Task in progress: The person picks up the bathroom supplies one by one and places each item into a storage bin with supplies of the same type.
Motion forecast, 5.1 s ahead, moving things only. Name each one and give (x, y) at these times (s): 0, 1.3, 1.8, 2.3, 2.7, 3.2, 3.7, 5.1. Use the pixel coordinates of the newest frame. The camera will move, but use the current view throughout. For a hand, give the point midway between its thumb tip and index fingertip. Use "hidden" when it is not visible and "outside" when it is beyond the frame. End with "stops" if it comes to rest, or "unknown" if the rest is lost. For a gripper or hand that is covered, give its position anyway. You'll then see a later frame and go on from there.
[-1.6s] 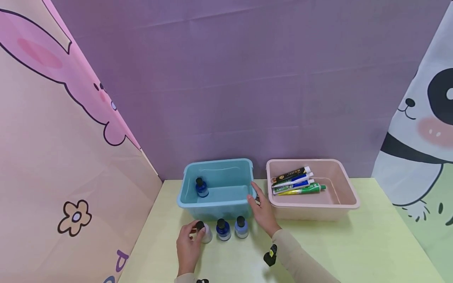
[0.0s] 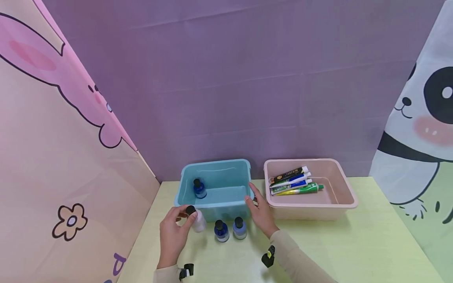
white bottle with black cap: (197, 219) (199, 197) (199, 192) (199, 188) (200, 186) (201, 185) (200, 181) (205, 180)
left hand: (189, 208) (191, 185) (192, 180) (192, 178) (192, 176) (193, 173) (194, 169) (199, 171)

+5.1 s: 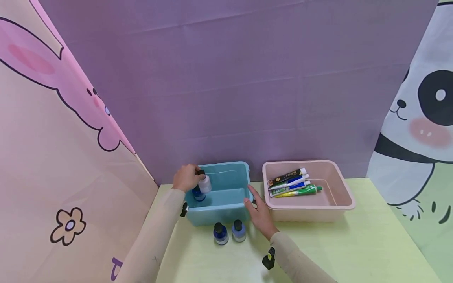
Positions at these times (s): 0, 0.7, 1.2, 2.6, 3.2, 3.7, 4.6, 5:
white bottle with black cap: (204, 182) (205, 183) (206, 184) (208, 190) stops
left hand: (198, 173) (199, 174) (199, 176) (201, 181) (201, 183) (205, 173) (199, 193) (202, 211)

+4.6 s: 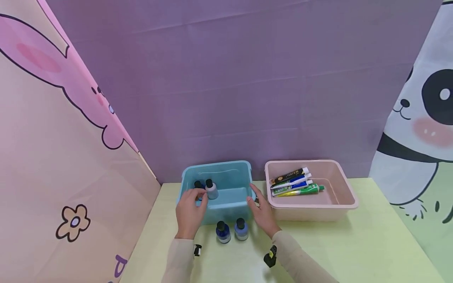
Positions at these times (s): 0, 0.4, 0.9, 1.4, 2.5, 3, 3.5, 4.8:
left hand: (202, 192) (204, 209) (218, 220) (219, 222) (218, 222) (217, 222) (215, 222) (212, 219)

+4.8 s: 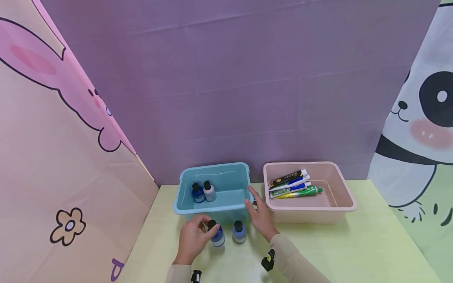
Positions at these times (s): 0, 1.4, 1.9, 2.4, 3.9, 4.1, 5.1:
dark blue bottle with black cap: (216, 233) (213, 227) (213, 223) (210, 217) (203, 197) (204, 195) (206, 183)
left hand: (209, 222) (207, 216) (206, 212) (203, 206) (197, 186) (198, 184) (202, 173)

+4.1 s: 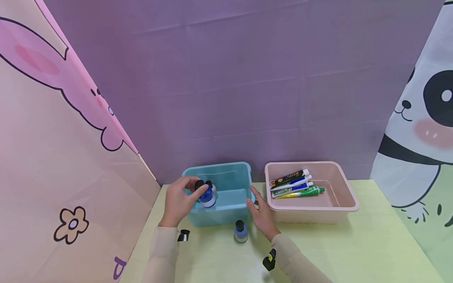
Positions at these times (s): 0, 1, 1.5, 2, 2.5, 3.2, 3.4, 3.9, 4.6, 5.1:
dark blue bottle with black cap: (205, 194) (208, 182) (210, 180) (213, 181) (216, 179) (218, 177) (219, 177) (218, 180) (220, 183) (221, 186)
left hand: (200, 184) (203, 173) (207, 171) (211, 173) (213, 170) (214, 168) (216, 168) (215, 171) (215, 174) (215, 177)

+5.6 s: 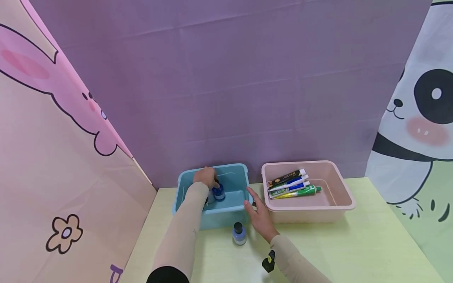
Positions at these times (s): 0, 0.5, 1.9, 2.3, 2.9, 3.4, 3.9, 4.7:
left hand: (213, 183) (213, 184) (215, 178) (219, 177) (214, 186) (216, 204) (229, 219) (234, 224)

